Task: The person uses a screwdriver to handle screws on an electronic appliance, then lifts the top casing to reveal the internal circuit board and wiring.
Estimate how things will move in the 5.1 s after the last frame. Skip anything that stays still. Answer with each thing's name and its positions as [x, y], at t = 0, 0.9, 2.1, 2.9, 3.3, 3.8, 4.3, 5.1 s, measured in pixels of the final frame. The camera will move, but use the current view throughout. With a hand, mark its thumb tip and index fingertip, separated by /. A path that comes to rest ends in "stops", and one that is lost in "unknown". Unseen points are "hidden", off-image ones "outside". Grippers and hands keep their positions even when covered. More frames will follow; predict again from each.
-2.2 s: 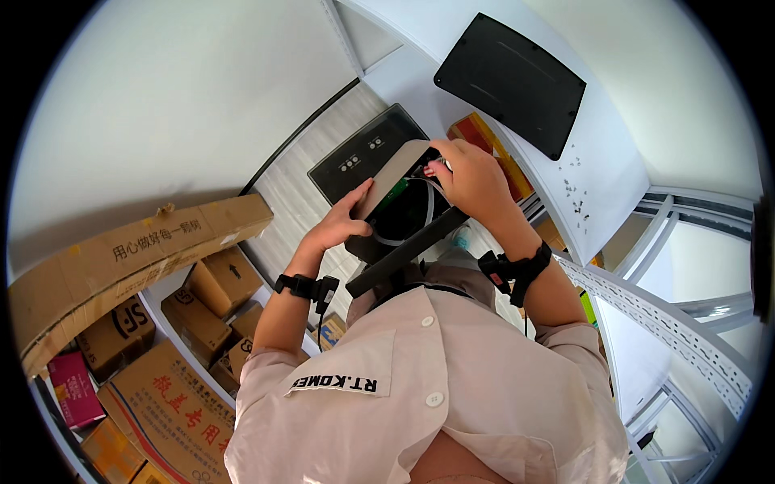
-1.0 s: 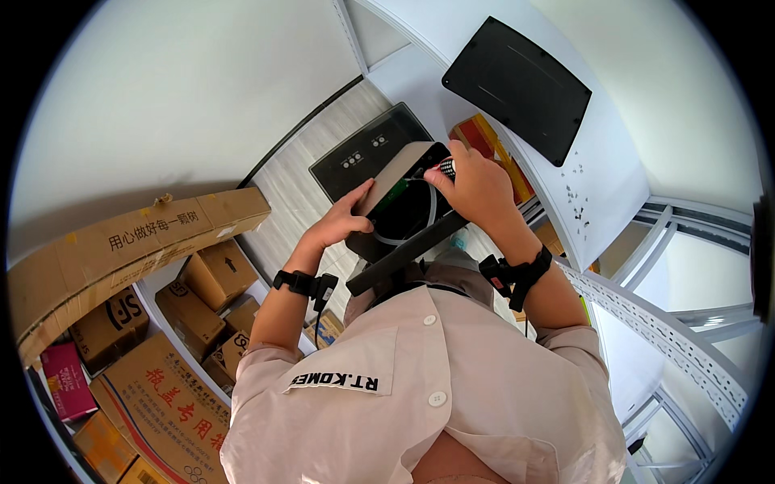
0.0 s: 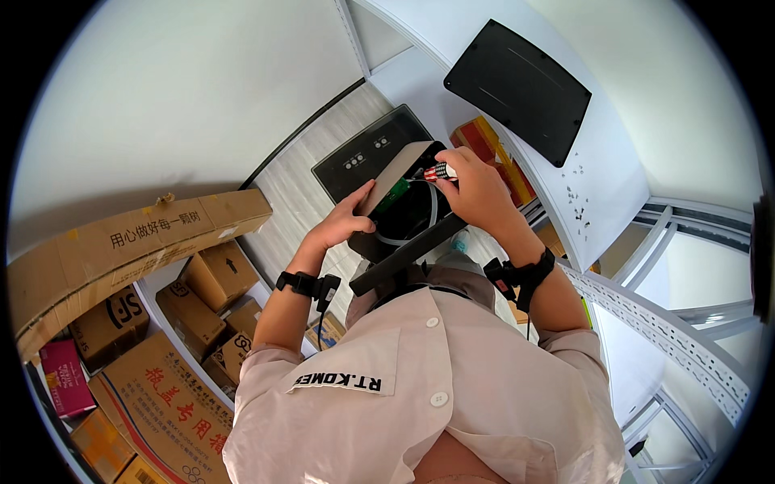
red and white handled screwdriver: [436, 173] [497, 174] [597, 192] [614, 220] [614, 220] [614, 220] [611, 214] [606, 205]
beige appliance top casing: [394, 177] [392, 177] [382, 176] [380, 177] [381, 175] [379, 173] [378, 169] [385, 170]
left hand: [370, 227]/[373, 183] [368, 225]/[372, 182] [357, 223]/[365, 182] [361, 223]/[366, 181] [361, 222]/[365, 181] [360, 221]/[363, 179] [360, 221]/[358, 177] [366, 225]/[361, 170]
right hand: [443, 179]/[443, 160] [516, 183]/[520, 160] [607, 196]/[616, 195] [585, 169]/[586, 169] [584, 168]/[585, 168] [594, 172]/[597, 167] [594, 156]/[592, 149] [615, 195]/[621, 192]

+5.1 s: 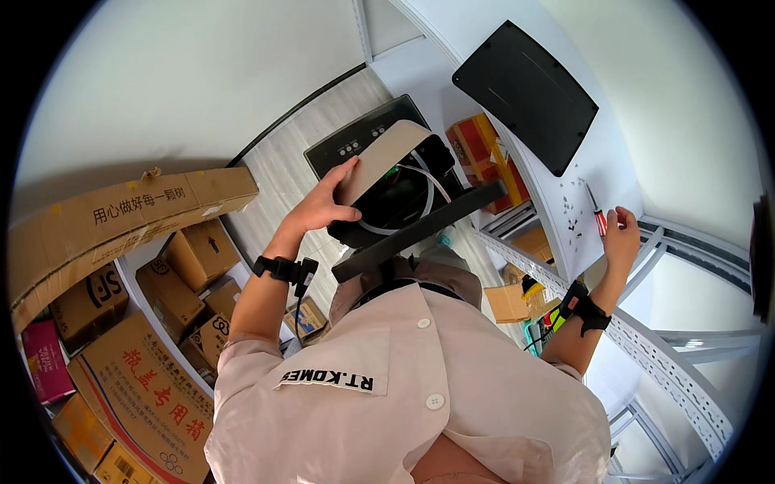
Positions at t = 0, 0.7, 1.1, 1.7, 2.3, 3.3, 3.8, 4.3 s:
beige appliance top casing: [381, 160] [386, 161] [393, 164] [393, 172] [381, 188] [382, 182] [369, 182] [367, 183]
left hand: [356, 215]/[356, 157] [358, 217]/[355, 151] [355, 219]/[360, 149] [351, 205]/[352, 141] [323, 241]/[311, 177] [312, 242]/[307, 168] [330, 247]/[300, 176] [333, 249]/[298, 181]
right hand: [610, 210]/[617, 208] [576, 208]/[583, 198] [465, 168]/[472, 138] [480, 159]/[470, 143] [488, 162]/[483, 148] [473, 176]/[479, 148] [482, 170]/[478, 147] [486, 171]/[481, 149]

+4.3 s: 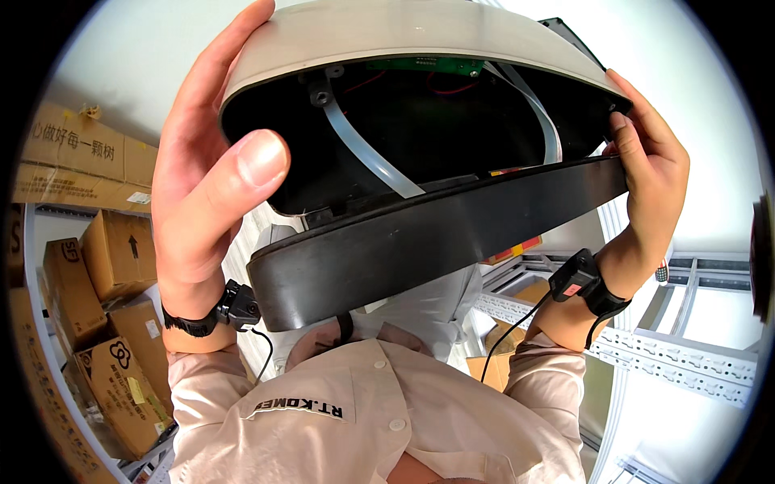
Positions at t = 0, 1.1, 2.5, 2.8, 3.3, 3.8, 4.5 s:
beige appliance top casing: [424, 41] [470, 51] [468, 56] [453, 56] [455, 43] [456, 50] [393, 47]
translucent tube with white nozzle: [367, 155] [367, 155] [367, 155] [367, 155] [367, 155] [463, 167] [468, 157]
left hand: [284, 119]/[261, 20] [292, 155]/[295, 44] [295, 155]/[269, 27] [289, 159]/[299, 17] [306, 131]/[311, 25] [317, 96]/[322, 23] [315, 82]/[316, 16]
right hand: [611, 114]/[609, 76] [601, 123]/[619, 80] [608, 128]/[624, 87] [608, 121]/[618, 86] [657, 192]/[663, 173] [435, 162]/[448, 151] [440, 141]/[459, 140]

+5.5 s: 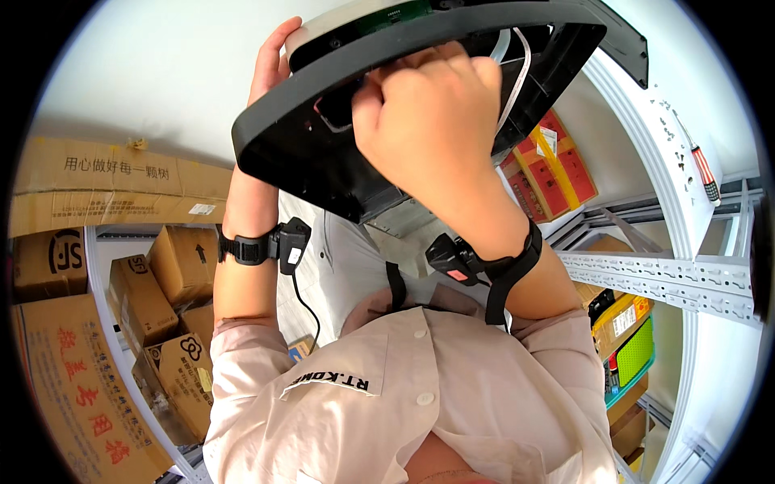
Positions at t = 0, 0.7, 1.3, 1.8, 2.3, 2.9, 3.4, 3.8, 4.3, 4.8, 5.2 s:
beige appliance top casing: [369, 15] [421, 1] [409, 11] [335, 29] [358, 19] [329, 29] [308, 34] [386, 8] [397, 7] [402, 5] outside
translucent tube with white nozzle: [378, 75] hidden hidden hidden [382, 89] [435, 159] [562, 177] [501, 124] [487, 166] [446, 118] [483, 147]
translucent tube with white nozzle: [501, 46] [501, 46] [501, 46] [501, 46] [501, 46] [501, 46] [501, 46] [501, 46] [501, 46] [475, 66] [525, 80]
left hand: [327, 69]/[295, 18] [363, 96]/[301, 1] [328, 78]/[298, 22] [314, 52]/[301, 16] [308, 60]/[300, 23] [295, 90]/[294, 48] [297, 65]/[290, 28] [291, 67]/[285, 28] [299, 75]/[283, 24] [316, 78]/[282, 20] [316, 77]/[281, 17]
right hand: [371, 87]/[381, 83] [373, 82]/[379, 74] [383, 77]/[389, 87] [383, 69]/[393, 80] [364, 83]/[370, 81] [457, 182]/[462, 165] [577, 171]/[553, 171] [514, 96]/[513, 85] [502, 117]/[510, 90] [462, 93]/[474, 103] [496, 114]/[504, 119]

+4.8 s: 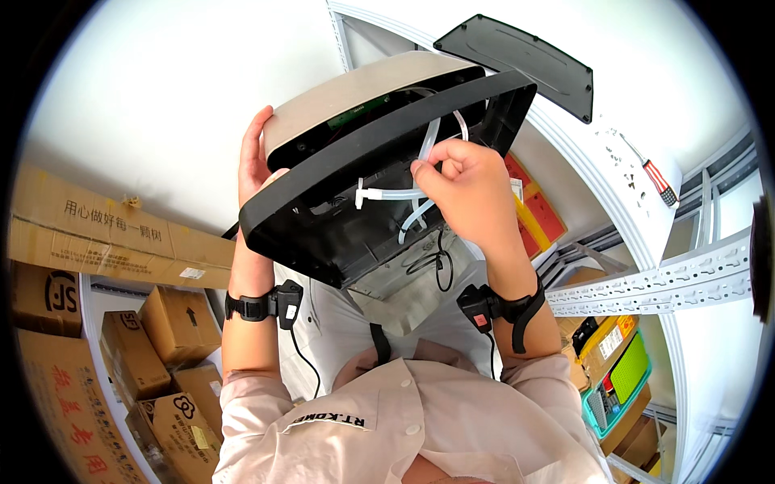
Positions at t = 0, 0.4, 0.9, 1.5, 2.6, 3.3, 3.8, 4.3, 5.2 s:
beige appliance top casing: [366, 92] [367, 84] [363, 69] [357, 73] [368, 88] [359, 86] [342, 87] [360, 92] [356, 93]
translucent tube with white nozzle: [406, 194] [438, 215] [426, 202] [423, 251] [478, 278] [471, 267] stops
translucent tube with white nozzle: [426, 145] [469, 152] [471, 138] [443, 160] [515, 183] [551, 219] stops
green circuit board: [354, 115] [354, 115] [354, 115] [354, 115] [354, 115] [354, 115] [354, 115] [354, 115] [374, 118]
white ribbon cable: [463, 125] [463, 125] [463, 125] [463, 125] [463, 125] [463, 125] [463, 125] [463, 125] [481, 141]
left hand: [298, 164]/[268, 106] [298, 164]/[267, 104] [301, 161]/[257, 95] [296, 158]/[257, 99] [288, 152]/[276, 113] [289, 148]/[269, 111] [288, 166]/[263, 125] [298, 158]/[293, 126] [298, 145]/[303, 117]
right hand: [418, 170]/[430, 176] [448, 183]/[455, 187] [451, 155]/[458, 180] [448, 194]/[440, 143] [512, 205]/[503, 163] [448, 225]/[444, 197] [386, 177]/[391, 128] [449, 57]/[453, 61] [424, 98]/[399, 97]

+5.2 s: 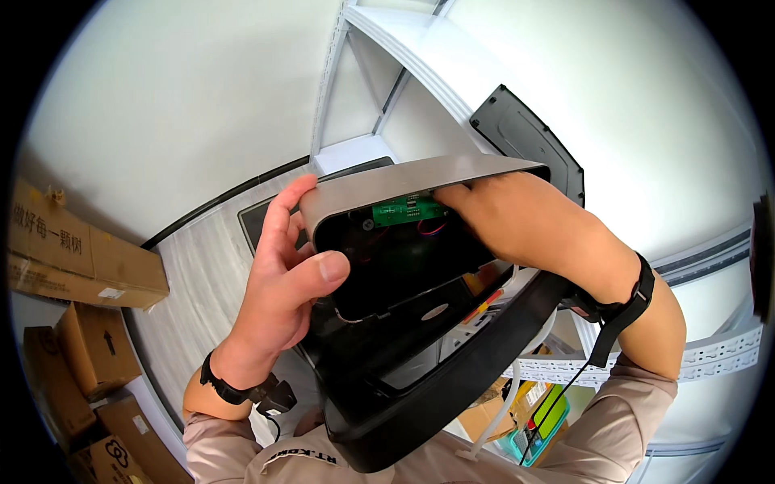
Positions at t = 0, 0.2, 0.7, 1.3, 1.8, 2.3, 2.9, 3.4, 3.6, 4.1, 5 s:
beige appliance top casing: [418, 188] [418, 188] [422, 196] [421, 198] [425, 201] [426, 196] [425, 204] [432, 206] [433, 202] [431, 214] [428, 214]
green circuit board: [409, 211] [412, 209] [421, 224] [418, 219] [422, 227] [416, 226] [410, 224] [413, 234] [415, 227] [410, 240] [414, 233]
left hand: [339, 255]/[315, 178] [347, 265]/[317, 176] [352, 280]/[318, 179] [341, 284]/[308, 179] [318, 266]/[315, 179] [323, 275]/[312, 183] [327, 292]/[307, 176] [326, 266]/[323, 177] [324, 272]/[321, 174] [330, 238]/[342, 185] [324, 239]/[337, 187]
right hand: [473, 206]/[443, 192] [480, 208]/[451, 190] [479, 226]/[451, 207] [475, 221]/[446, 200] [481, 239]/[445, 218] [484, 237]/[453, 233] [482, 241]/[456, 232] [482, 249]/[460, 243] [487, 243]/[469, 237] [477, 266]/[457, 262] [485, 256]/[460, 247]

